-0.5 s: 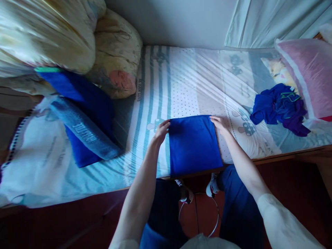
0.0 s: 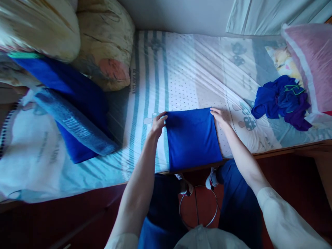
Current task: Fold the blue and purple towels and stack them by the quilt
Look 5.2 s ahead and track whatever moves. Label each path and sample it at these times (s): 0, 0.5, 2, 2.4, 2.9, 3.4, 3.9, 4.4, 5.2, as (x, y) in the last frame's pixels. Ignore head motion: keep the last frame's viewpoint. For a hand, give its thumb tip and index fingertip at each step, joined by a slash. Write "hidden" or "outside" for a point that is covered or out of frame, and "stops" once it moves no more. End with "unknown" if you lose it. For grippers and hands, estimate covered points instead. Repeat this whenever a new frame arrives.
left hand: (167, 115)/(166, 111) (184, 124)/(179, 114) (179, 158)/(174, 147) (172, 168)/(170, 161) (178, 170)/(173, 163) (176, 169)/(173, 164) (173, 173)/(172, 165) (171, 164)/(169, 163) (168, 159)/(166, 157)
right hand: (210, 111)/(209, 108) (198, 123)/(199, 112) (207, 149)/(207, 138) (218, 157)/(217, 149) (221, 159)/(220, 154) (222, 157)/(220, 157) (222, 158)/(221, 157) (218, 156)/(217, 152) (219, 151)/(219, 149)

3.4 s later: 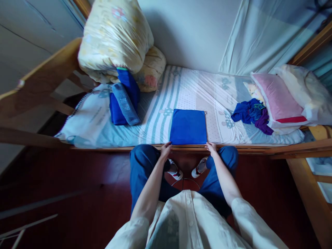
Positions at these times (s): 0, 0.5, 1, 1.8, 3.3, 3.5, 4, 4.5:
left hand: (173, 143)/(171, 142) (171, 145)/(170, 141) (170, 138)/(170, 137) (169, 134)/(168, 134) (169, 136)/(169, 138) (169, 136)/(169, 138) (169, 136)/(168, 137) (176, 142)/(178, 137)
right hand: (206, 142)/(205, 142) (206, 143)/(206, 142) (204, 140)/(204, 138) (205, 136)/(205, 136) (204, 137)/(203, 138) (204, 137)/(204, 138) (205, 138)/(204, 139) (197, 142)/(196, 137)

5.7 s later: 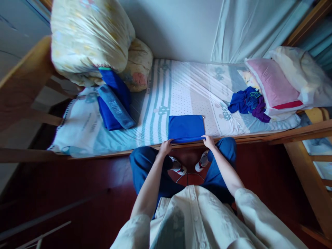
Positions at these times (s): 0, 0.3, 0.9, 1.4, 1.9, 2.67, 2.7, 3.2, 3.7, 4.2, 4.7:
left hand: (169, 144)/(174, 139) (169, 138)/(169, 137) (168, 137)/(167, 137) (168, 138)/(168, 138) (169, 138)/(168, 136) (170, 143)/(174, 136) (170, 143)/(174, 136) (170, 145)/(174, 141) (169, 137)/(169, 135) stops

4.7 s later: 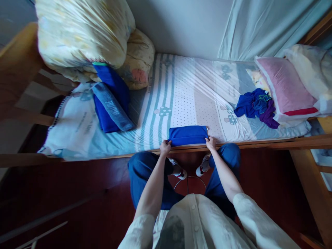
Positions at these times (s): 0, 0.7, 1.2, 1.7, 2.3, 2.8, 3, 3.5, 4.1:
blue towel: (188, 136) (189, 135) (189, 136) (189, 137) (188, 135) (189, 135) (189, 134) (190, 133) (164, 119)
left hand: (170, 140)/(169, 140) (176, 144)/(175, 137) (171, 145)/(176, 139) (172, 146)/(175, 140) (171, 135)/(170, 137) (172, 134)/(169, 135) (174, 134)/(169, 133) (175, 130)/(171, 128) (156, 119)/(151, 111)
right hand: (206, 138)/(207, 138) (200, 141)/(200, 135) (206, 141)/(201, 137) (206, 141)/(203, 137) (204, 133)/(206, 136) (204, 133)/(205, 136) (204, 133)/(205, 136) (205, 133)/(208, 131) (148, 120)/(150, 116)

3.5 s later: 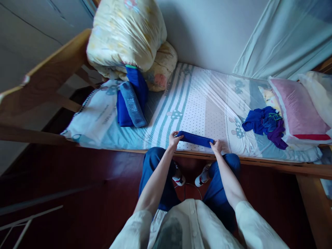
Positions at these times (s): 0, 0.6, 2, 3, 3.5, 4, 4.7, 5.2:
blue towel: (196, 140) (177, 123) (127, 115) (125, 118) stops
blue towel: (254, 120) (254, 120) (254, 120) (254, 120) (256, 121) (221, 139) (213, 196) (215, 232)
left hand: (183, 135)/(180, 132) (171, 122)/(168, 115) (130, 125)/(120, 120) (153, 158)/(152, 147) unknown
right hand: (211, 142)/(214, 141) (164, 123)/(166, 119) (98, 114)/(108, 104) (246, 143)/(245, 141) (242, 128)/(242, 126) (205, 152)/(200, 153) (237, 220)/(235, 214) outside

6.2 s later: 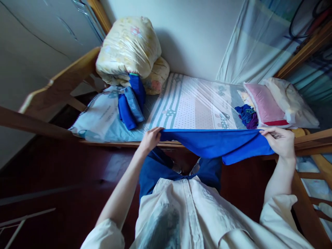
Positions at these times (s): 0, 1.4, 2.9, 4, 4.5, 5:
blue towel: (215, 142) (195, 118) (191, 114) (190, 122) (186, 121) (186, 121)
left hand: (159, 132)/(166, 129) (129, 101)/(129, 102) (153, 118)/(156, 118) (161, 129)/(163, 129) (174, 132)/(174, 125) (174, 133)/(173, 126)
right hand: (262, 131)/(261, 135) (258, 118)/(256, 118) (225, 124)/(222, 123) (218, 135)/(216, 136) (177, 127)/(176, 122) (184, 126)/(181, 122)

